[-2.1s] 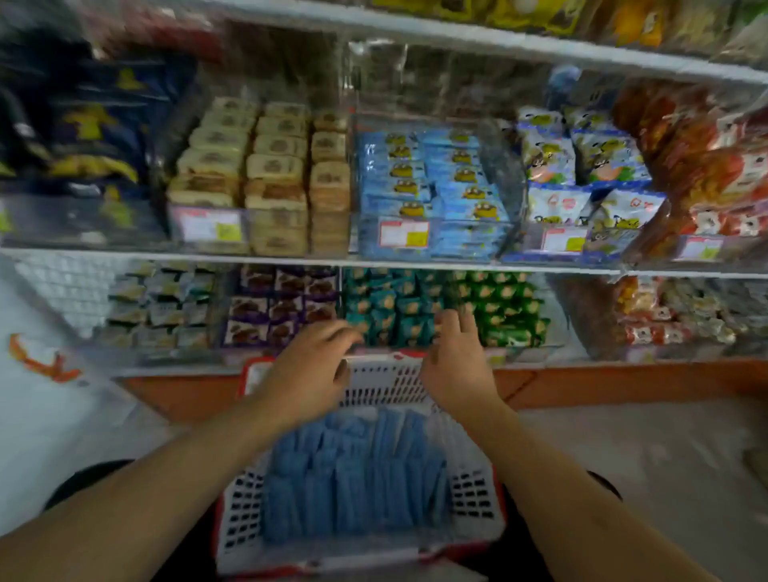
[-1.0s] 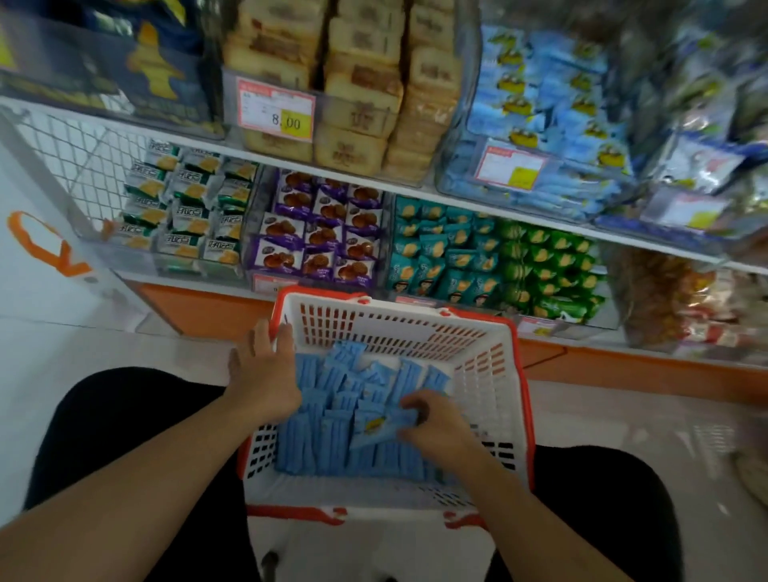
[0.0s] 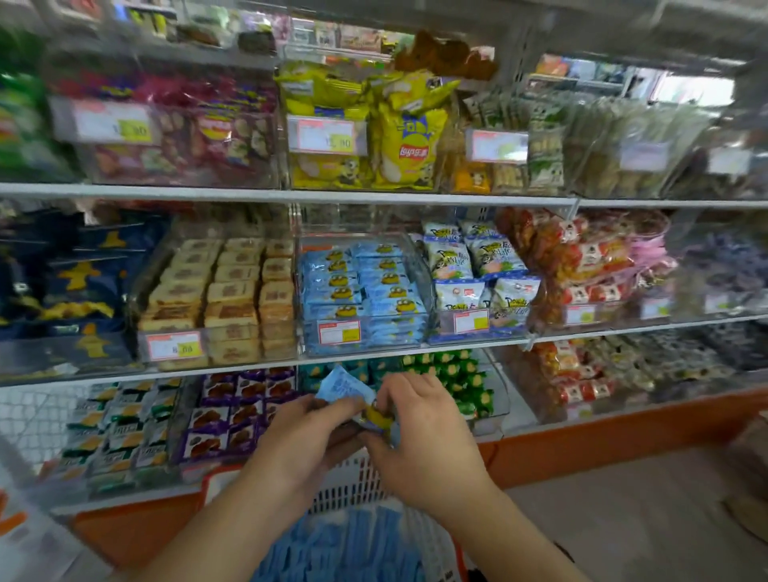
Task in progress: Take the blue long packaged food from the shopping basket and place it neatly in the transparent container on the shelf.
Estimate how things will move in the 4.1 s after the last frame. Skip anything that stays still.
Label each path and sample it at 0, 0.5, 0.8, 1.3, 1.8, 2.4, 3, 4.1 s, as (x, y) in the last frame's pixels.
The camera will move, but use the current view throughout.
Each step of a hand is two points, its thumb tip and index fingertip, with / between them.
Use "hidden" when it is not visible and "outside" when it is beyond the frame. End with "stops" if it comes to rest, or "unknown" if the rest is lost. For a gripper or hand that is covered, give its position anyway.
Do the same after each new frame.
blue Minion snack packet: (358, 402) (357, 284) (329, 249) (316, 251) (327, 251) stops
left hand: (362, 406)/(363, 403) (311, 300)/(310, 266) (314, 291)/(295, 255) (313, 298)/(298, 261) (313, 295)/(299, 253) (258, 570)/(264, 518) outside/(271, 576) (290, 446)/(288, 437)
right hand: (363, 433)/(384, 415) (363, 298)/(364, 274) (346, 256)/(339, 239) (328, 261)/(325, 248) (355, 290)/(360, 276) (324, 555)/(322, 560) outside (316, 477)/(312, 465)

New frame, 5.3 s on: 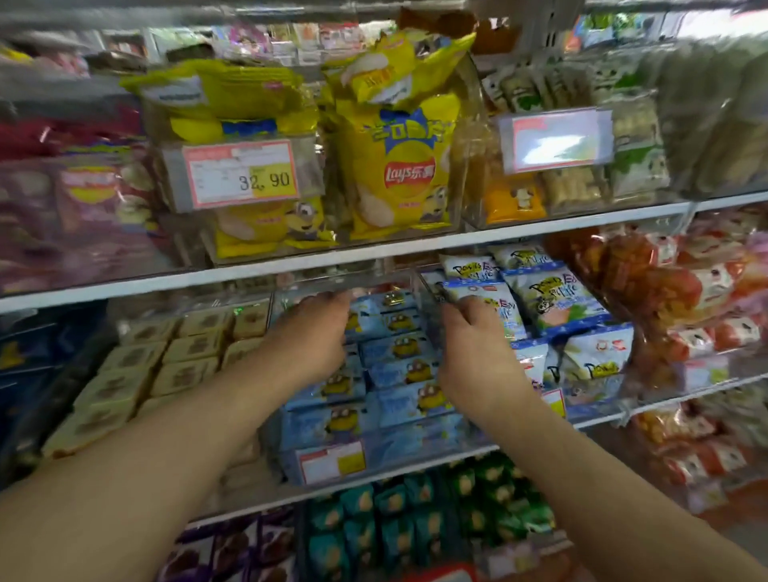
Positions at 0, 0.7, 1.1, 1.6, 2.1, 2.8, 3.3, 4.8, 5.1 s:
blue Minion snack packet: (342, 310) (317, 313) stops
blue Minion snack packet: hidden hidden hidden hidden hidden hidden outside (399, 417) (391, 300)
left hand: (337, 335)/(351, 289) (355, 345)/(353, 324) (347, 349)/(343, 319) outside/(274, 525) outside outside outside (411, 451)/(418, 380) (395, 345)/(388, 314)
right hand: (452, 349)/(442, 308) (443, 347)/(438, 318) (444, 351)/(437, 316) (404, 520)/(402, 476) outside outside outside (423, 417)/(413, 391) (463, 363)/(470, 335)

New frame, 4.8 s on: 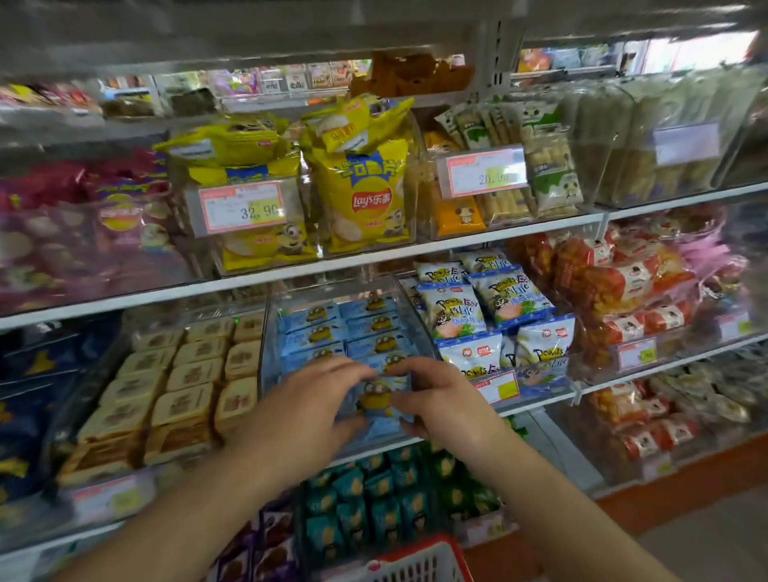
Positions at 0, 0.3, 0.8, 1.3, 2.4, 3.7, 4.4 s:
blue Minion snack packet: (376, 397) (370, 302) (373, 302) (367, 305) stops
blue Minion snack packet: hidden hidden hidden hidden hidden outside (384, 531)
left hand: (381, 417)/(386, 362) (372, 339)/(366, 314) (364, 326)/(369, 307) (380, 332)/(379, 305) outside outside outside/(385, 515)
right hand: (392, 392)/(384, 373) (428, 351)/(434, 328) (438, 375)/(433, 346) (437, 378)/(431, 352) outside outside (389, 537)/(381, 533)

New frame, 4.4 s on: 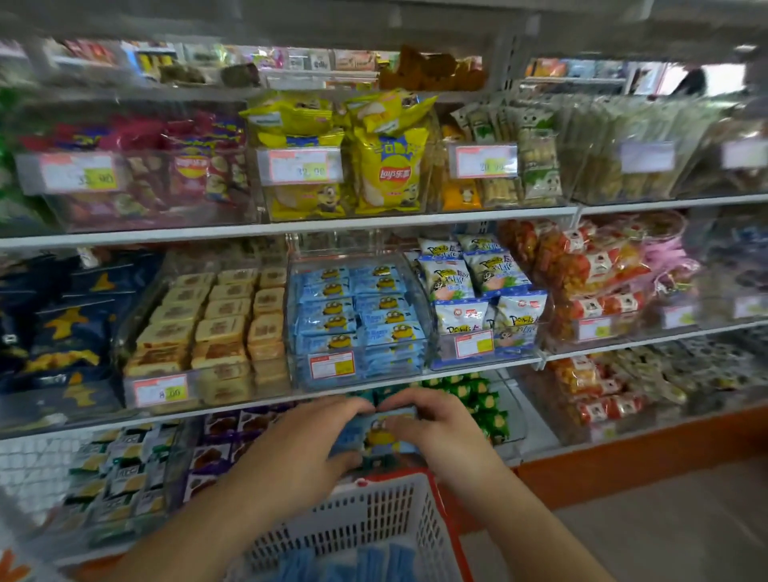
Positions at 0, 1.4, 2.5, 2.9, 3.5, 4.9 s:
blue Minion snack packet: (377, 434) (376, 285) stops
blue Minion snack packet: hidden hidden hidden hidden (303, 540) (315, 291)
left hand: (374, 453)/(384, 402) (392, 303)/(396, 289) outside/(196, 560) outside/(192, 538) (238, 543)/(229, 530) (280, 405)/(259, 345)
right hand: (386, 416)/(380, 412) (433, 326)/(434, 322) outside outside (320, 563)/(312, 509) (343, 312)/(332, 301)

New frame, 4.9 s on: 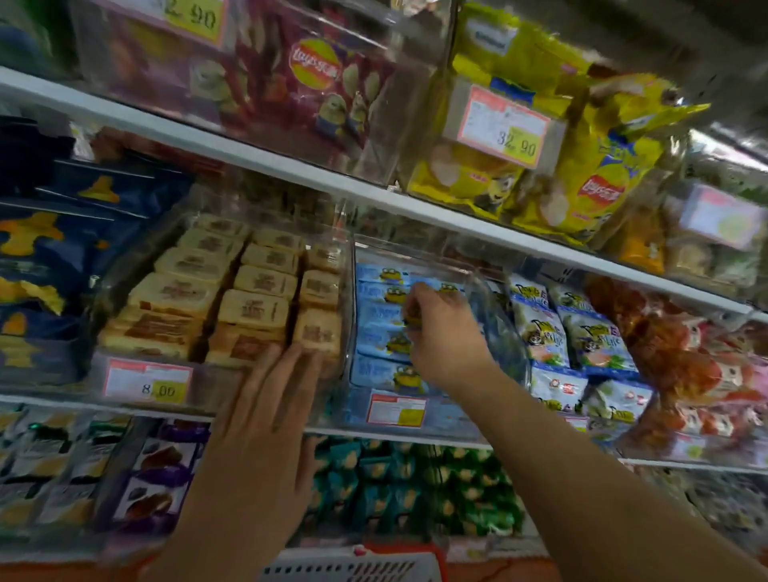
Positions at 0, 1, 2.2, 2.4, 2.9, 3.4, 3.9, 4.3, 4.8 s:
blue Minion snack packet: hidden hidden hidden outside outside outside (464, 489) (390, 318) (385, 316)
left hand: (312, 447)/(311, 355) (294, 454)/(310, 370) outside outside outside outside (427, 520)/(420, 482) (362, 392)/(364, 313) (356, 405)/(370, 314)
right hand: (418, 336)/(410, 319) (432, 347)/(422, 306) outside outside outside outside (497, 540)/(506, 515) (428, 354)/(412, 325) (410, 367)/(401, 319)

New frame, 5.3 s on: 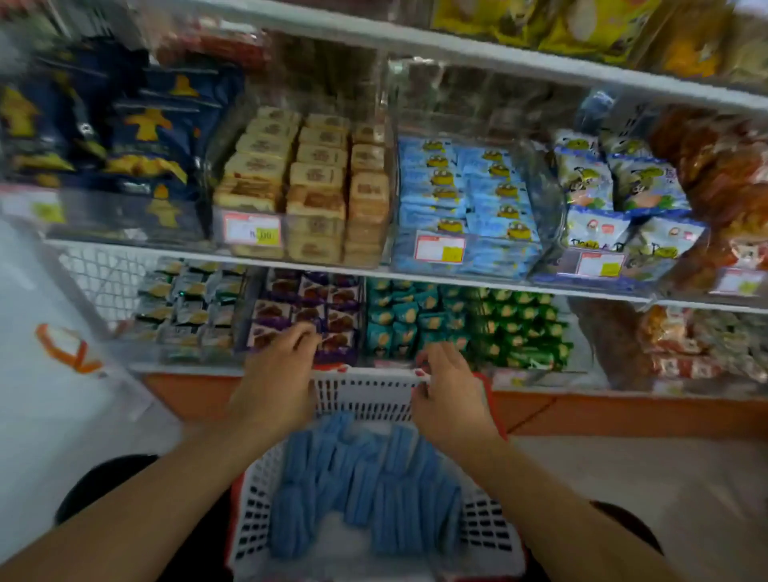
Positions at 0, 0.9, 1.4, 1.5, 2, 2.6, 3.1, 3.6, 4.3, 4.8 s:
blue Minion snack packet: hidden hidden (382, 414) (396, 393) (470, 371) (499, 326) (513, 186) (502, 187) (495, 188) (495, 188)
left hand: (309, 377)/(319, 326) (275, 457)/(261, 378) (297, 419)/(277, 378) (313, 395)/(316, 375) (479, 385)/(477, 362) (508, 341)/(493, 255) (519, 195)/(530, 179) (504, 209)/(511, 201) (424, 308)/(446, 289) (291, 456)/(271, 383)
right hand: (424, 382)/(416, 366) (328, 495)/(329, 494) (403, 409)/(402, 403) (424, 406)/(422, 394) (507, 367)/(517, 325) (521, 349)/(524, 302) (582, 205)/(586, 192) (570, 223)/(575, 202) (493, 326)/(501, 295) (383, 480)/(383, 461)

